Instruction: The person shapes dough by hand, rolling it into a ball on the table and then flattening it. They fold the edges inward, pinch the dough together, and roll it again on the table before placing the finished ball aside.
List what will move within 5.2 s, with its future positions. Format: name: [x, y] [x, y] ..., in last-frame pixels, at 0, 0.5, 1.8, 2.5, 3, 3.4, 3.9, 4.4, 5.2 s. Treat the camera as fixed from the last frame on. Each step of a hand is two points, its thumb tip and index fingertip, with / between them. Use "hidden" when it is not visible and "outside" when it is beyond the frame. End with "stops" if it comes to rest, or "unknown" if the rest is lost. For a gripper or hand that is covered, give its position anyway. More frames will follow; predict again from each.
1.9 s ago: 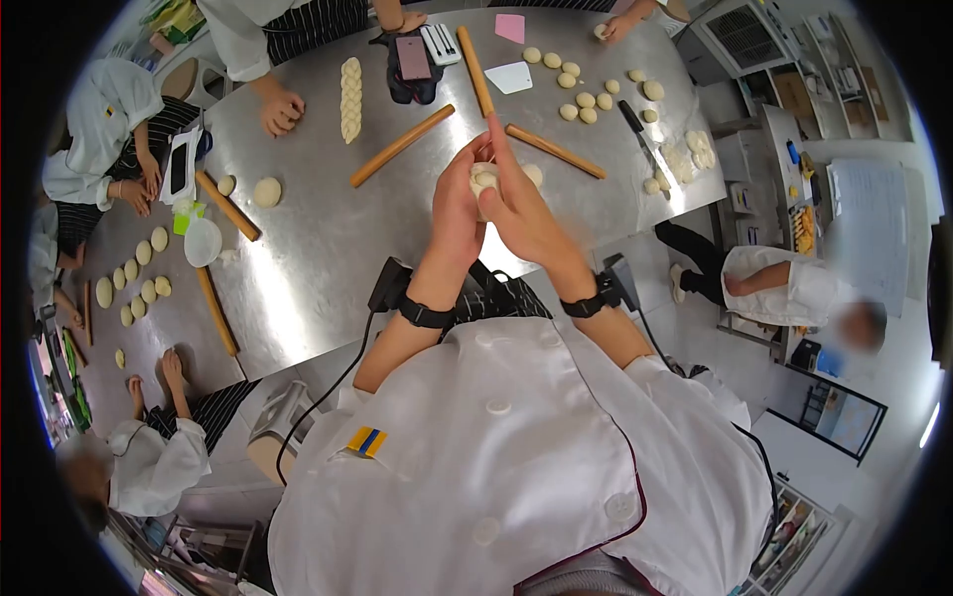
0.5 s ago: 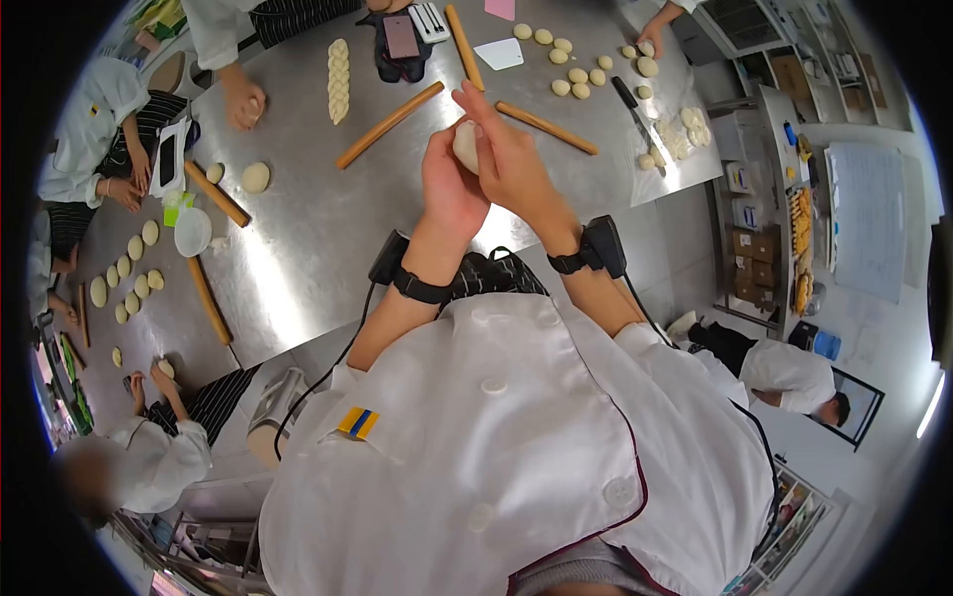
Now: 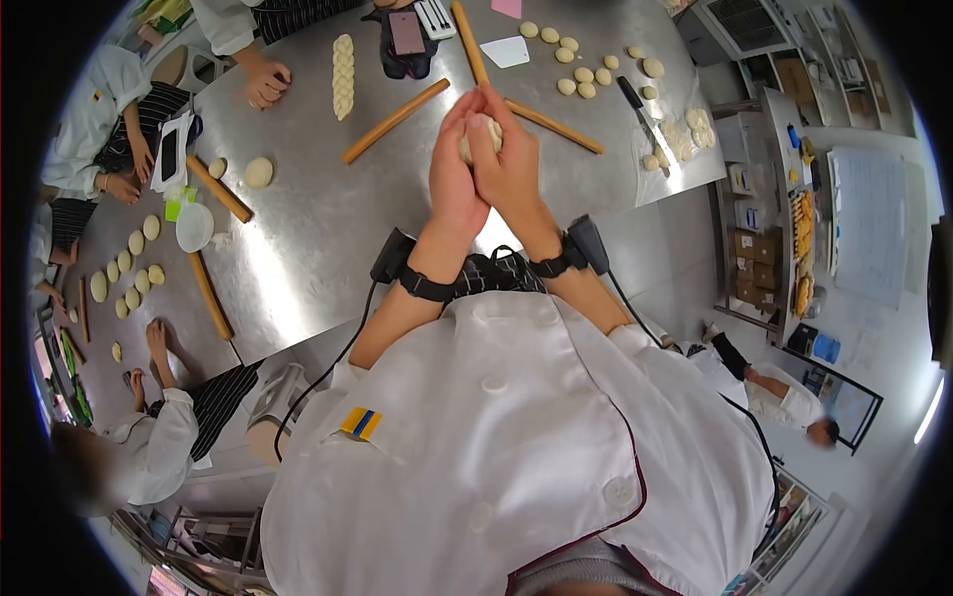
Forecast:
pale dough ball: [479, 142] [469, 147] [486, 141] [506, 152] [491, 136] [473, 145] [486, 134] [499, 140] [448, 149]
left hand: [460, 120]/[479, 95] [457, 122]/[482, 109] [460, 114]/[478, 87] [481, 112]/[515, 100] [457, 119]/[472, 75] [456, 101]/[483, 78] [457, 109]/[475, 71] [473, 116]/[493, 86] [416, 134]/[443, 103]
right hand: [472, 132]/[487, 87] [471, 125]/[468, 63] [488, 119]/[496, 76] [532, 123]/[570, 74] [472, 137]/[516, 71] [451, 146]/[460, 85] [491, 108]/[493, 76] [492, 114]/[504, 78] [434, 149]/[437, 109]

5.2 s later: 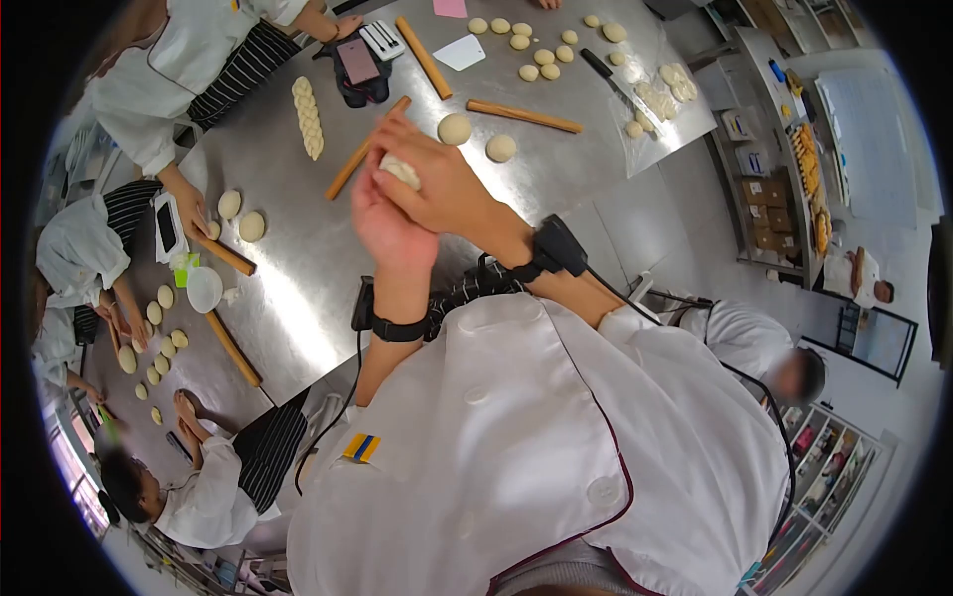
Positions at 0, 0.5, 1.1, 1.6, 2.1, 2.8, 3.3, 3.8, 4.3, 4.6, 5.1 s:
pale dough ball: [399, 174] [394, 202] [423, 176] [437, 163] [446, 165] [460, 145] [468, 149] [433, 175] [426, 222] [419, 248] [405, 257]
left hand: [366, 167]/[385, 130] [362, 181]/[384, 144] [393, 154]/[407, 122] [400, 140]/[430, 109] [400, 145]/[421, 113] [432, 113]/[462, 85] [448, 122]/[484, 105] [392, 153]/[403, 130] [398, 219]/[419, 207] [362, 276]/[364, 274] [316, 345]/[308, 334]
right hand: [382, 179]/[376, 140] [377, 200]/[396, 138] [395, 162]/[420, 105] [424, 136]/[432, 82] [434, 141]/[447, 100] [438, 138]/[476, 86] [453, 139]/[471, 75] [440, 145]/[438, 107] [414, 228]/[414, 192] [405, 245]/[405, 226] [387, 260]/[398, 247]

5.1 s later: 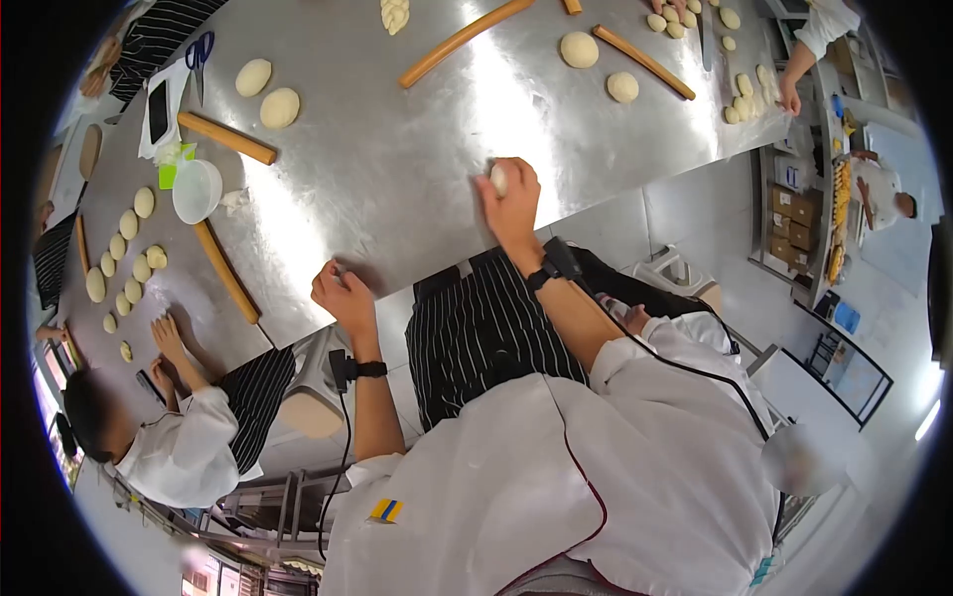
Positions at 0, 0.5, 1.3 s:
pale dough ball: [500, 180] [480, 134] [473, 173]
right hand: [475, 178]/[492, 166] [470, 124]/[473, 119] [458, 165]/[461, 160]

